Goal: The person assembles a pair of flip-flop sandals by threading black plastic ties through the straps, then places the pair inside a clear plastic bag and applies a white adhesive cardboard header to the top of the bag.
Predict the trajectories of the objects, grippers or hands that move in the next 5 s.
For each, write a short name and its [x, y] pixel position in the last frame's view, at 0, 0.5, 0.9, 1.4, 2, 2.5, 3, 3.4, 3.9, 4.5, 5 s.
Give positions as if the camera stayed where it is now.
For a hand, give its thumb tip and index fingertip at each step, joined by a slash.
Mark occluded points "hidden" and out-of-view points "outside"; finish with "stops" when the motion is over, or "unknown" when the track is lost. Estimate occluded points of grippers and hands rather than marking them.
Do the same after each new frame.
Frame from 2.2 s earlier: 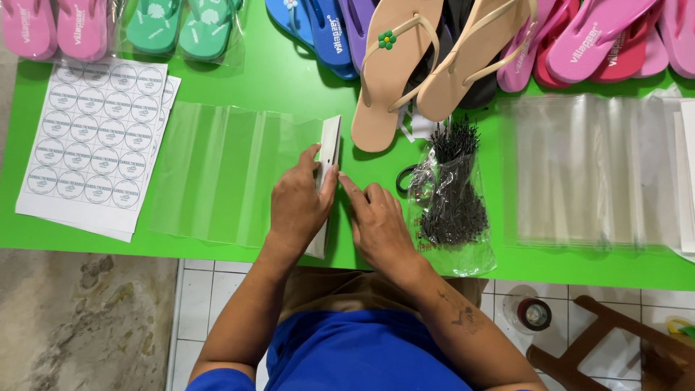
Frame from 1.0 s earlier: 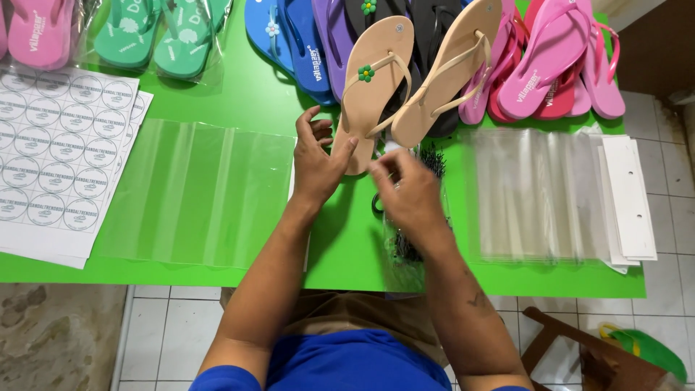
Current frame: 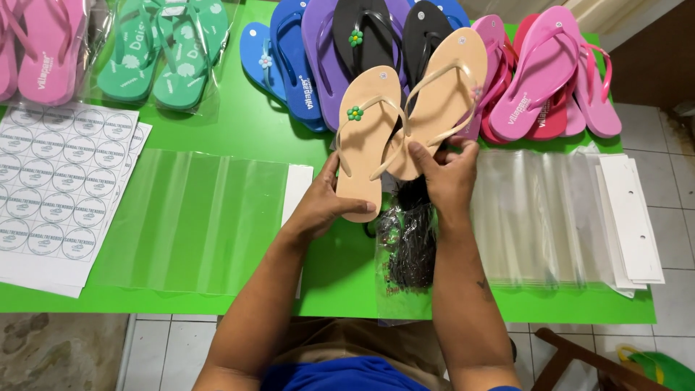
beige flip-flop with green flower: [367, 141] [332, 97] [332, 86] [337, 86] [346, 92] [375, 105] [431, 161] [451, 218] [433, 254] [426, 293] [458, 241]
beige flip-flop with pink flower: [442, 103] [428, 101] [412, 98] [416, 96] [416, 98] [439, 135] [483, 230] [472, 287] [443, 336] [445, 359] [444, 315]
clear plastic bag with white header: [203, 223] [203, 223] [203, 223] [203, 223] [203, 223] [203, 223] [203, 223] [203, 223] [203, 223] [223, 202] [220, 201]
left hand: [370, 206]/[355, 146] [364, 175]/[344, 154] [369, 178]/[347, 167] [375, 181]/[351, 175] [376, 188]/[355, 173] [378, 207]/[367, 184] [387, 256]/[386, 231] [369, 293]/[370, 270] [357, 302]/[366, 262] [320, 196]/[298, 169] [314, 206]/[309, 170]
right hand: [412, 146]/[452, 140] [434, 148]/[431, 147] [415, 154]/[414, 156] [418, 151]/[416, 159] [422, 150]/[418, 159] [497, 154]/[476, 128] [553, 164]/[544, 138] [514, 215]/[501, 207] [485, 256]/[475, 254] [477, 285]/[465, 289] [515, 253]/[510, 248]

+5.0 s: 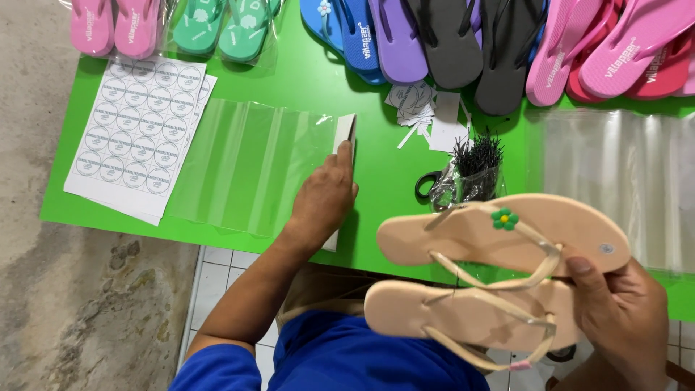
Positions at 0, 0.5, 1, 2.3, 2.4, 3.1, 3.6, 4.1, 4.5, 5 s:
beige flip-flop with green flower: [505, 235] [445, 148] [434, 125] [348, 171] [348, 171] [340, 151] [339, 156] [333, 153] [321, 151] [292, 130]
beige flip-flop with pink flower: [476, 315] [433, 225] [416, 191] [322, 210] [320, 208] [303, 191] [303, 191] [303, 191] [303, 191] [300, 198]
clear plastic bag with white header: [261, 173] [269, 166] [272, 180] [282, 144] [282, 143] [287, 139] [286, 138] [284, 137] [278, 141] [281, 143]
left hand: [347, 183]/[344, 145] [337, 183]/[341, 159] [326, 175]/[336, 142] [312, 211]/[313, 190] [311, 209]/[314, 194] [315, 199]/[302, 168] [314, 195]/[294, 149] [307, 175]/[319, 147] [328, 151]/[326, 142] [324, 182]/[322, 157]
right hand: [576, 256]/[570, 249] [507, 144]/[493, 146] [483, 126]/[492, 126] [358, 272]/[368, 232] [357, 267]/[367, 230] [372, 186]/[410, 149] [371, 183]/[389, 185] [375, 187]/[383, 161] [367, 184]/[369, 155] [351, 223]/[366, 237]

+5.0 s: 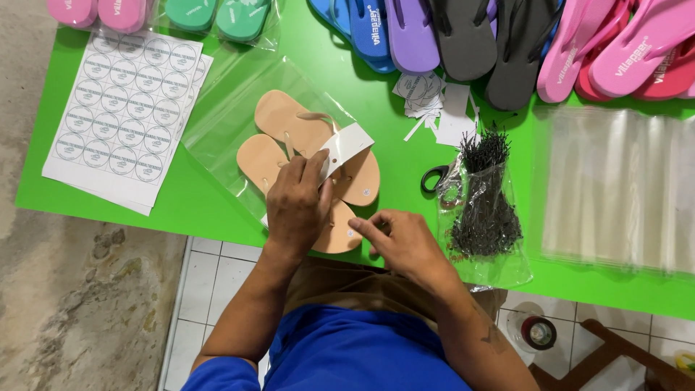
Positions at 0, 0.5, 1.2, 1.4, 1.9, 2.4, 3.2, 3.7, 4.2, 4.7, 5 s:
beige flip-flop with green flower: [319, 144] [319, 144] [319, 144] [319, 144] [319, 144] [319, 144] [327, 119] [307, 113] [313, 114] [299, 114] [298, 114]
beige flip-flop with pink flower: [302, 195] [300, 182] [297, 177] [289, 167] [289, 158] [275, 146] [268, 149] [268, 149] [276, 150] [268, 151] [266, 151]
clear plastic bag with white header: [276, 134] [277, 129] [274, 123] [272, 121] [279, 119] [283, 125] [297, 131] [299, 136] [305, 143] stops
left hand: [324, 177]/[323, 152] [321, 172]/[314, 155] [280, 209]/[279, 174] [272, 201]/[274, 181] [288, 203]/[288, 202] [327, 201]/[321, 176] [355, 167]/[355, 159] [359, 191]/[360, 185] [233, 108]/[204, 101] [215, 121]/[204, 105] [216, 115]/[175, 105]
right hand: [352, 221]/[366, 235] [350, 208]/[352, 218] [363, 193]/[362, 192] [337, 220]/[353, 182] [328, 217]/[340, 196] [343, 195]/[352, 185] [363, 181]/[383, 163] [363, 180]/[376, 175] [365, 211]/[363, 212] [317, 206]/[326, 162] [303, 207]/[316, 153]

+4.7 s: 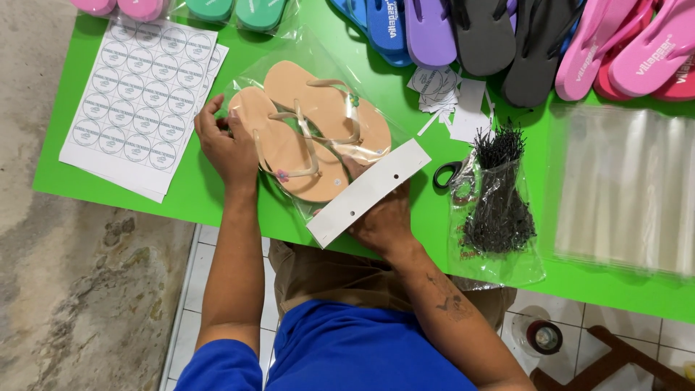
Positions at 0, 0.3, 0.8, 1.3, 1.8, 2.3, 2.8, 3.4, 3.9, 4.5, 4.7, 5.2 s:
beige flip-flop with green flower: [329, 110] [327, 110] [325, 111] [325, 108] [330, 109] [319, 106] [318, 95] [322, 102] [316, 96] [314, 90] stops
beige flip-flop with pink flower: [287, 147] [283, 146] [287, 140] [285, 141] [297, 146] [283, 152] [287, 136] [283, 139] [278, 133] [282, 128] stops
clear plastic bag with white header: [317, 139] [316, 139] [319, 136] [316, 132] [324, 135] [316, 135] [321, 123] [313, 124] [309, 121] [314, 126] stops
left hand: [231, 115]/[221, 99] [232, 109]/[192, 98] [230, 112]/[187, 98] [240, 69]/[211, 70] [275, 80]/[248, 99] [265, 102]/[244, 88] [281, 91]/[250, 84] [337, 216]/[339, 230] [339, 219]/[342, 234] [305, 148]/[250, 100] [266, 124]/[243, 122] [210, 104]/[207, 116]
right hand: [332, 203]/[342, 159] [317, 204]/[332, 150] [300, 192]/[349, 152] [313, 206]/[335, 158] [312, 198]/[345, 144] [319, 203]/[342, 144] [326, 191]/[356, 148] [322, 186]/[333, 145] [329, 185]/[343, 151] [373, 169]/[385, 183] [377, 164]/[389, 181] [344, 221]/[356, 237]

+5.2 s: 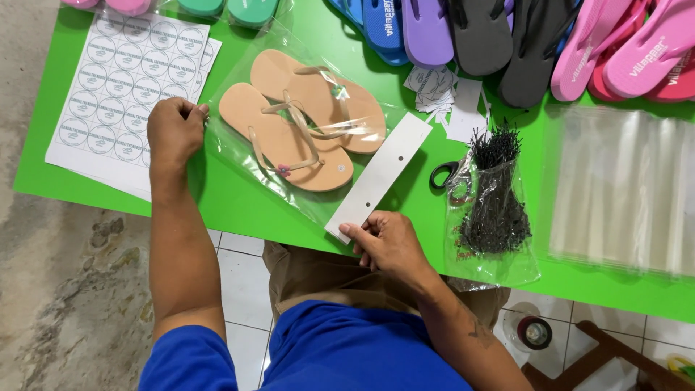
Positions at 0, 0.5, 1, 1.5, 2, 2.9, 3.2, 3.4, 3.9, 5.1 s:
clear plastic bag with white header: [315, 133] [313, 131] [311, 133] [305, 134] [298, 140] stops
small square logo label: hidden hidden hidden hidden hidden hidden hidden hidden [430, 80] [399, 207]
left hand: [204, 107]/[201, 118] [320, 170]/[296, 160] [360, 195]/[368, 161] [356, 197]/[373, 165] [393, 205]/[365, 155] [406, 107]/[388, 96] [408, 83]/[387, 80] [406, 91]/[394, 88] [412, 94]/[402, 93] [404, 227]/[386, 213]
right hand: [344, 228]/[356, 244] [378, 217]/[368, 223] [387, 199]/[393, 186] [375, 172]/[380, 173] [381, 200]/[376, 187] [542, 216]/[540, 214] [538, 215]/[536, 212] [536, 215]/[536, 213] [533, 213]/[534, 211] [420, 225]/[421, 234]

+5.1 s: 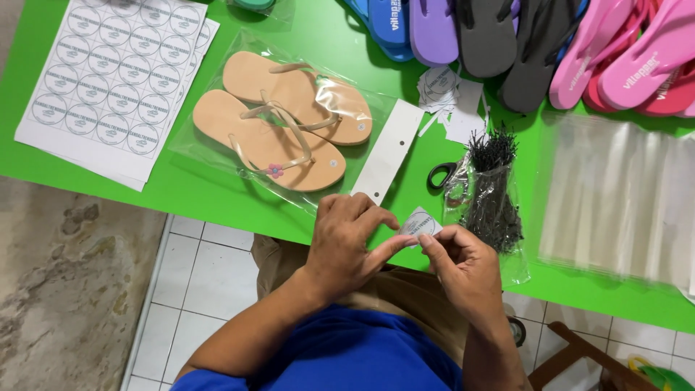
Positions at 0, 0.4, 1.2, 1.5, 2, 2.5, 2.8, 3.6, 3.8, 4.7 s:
clear plastic bag with white header: [295, 127] [295, 124] [295, 127] [293, 128] [294, 127] [296, 130] [298, 133] [302, 147] [302, 148] [307, 145]
small square logo label: [420, 226] [408, 207] [357, 140] [338, 147] stops
left hand: [412, 240]/[394, 224] [365, 211]/[373, 182] [354, 227]/[335, 202] [353, 229]/[336, 205] [343, 231]/[343, 209] [339, 221]/[360, 209] [345, 227]/[360, 214] [356, 237]/[345, 195] [257, 79]/[247, 71] [232, 36]/[224, 49]
right hand: [425, 237]/[426, 246] [423, 212]/[419, 230] [381, 146]/[379, 165] [364, 146]/[368, 163] [388, 150]/[378, 173] [381, 151]/[392, 178] [381, 145]/[393, 166] [396, 111]/[401, 118] [397, 112]/[401, 119] [400, 103]/[407, 115]

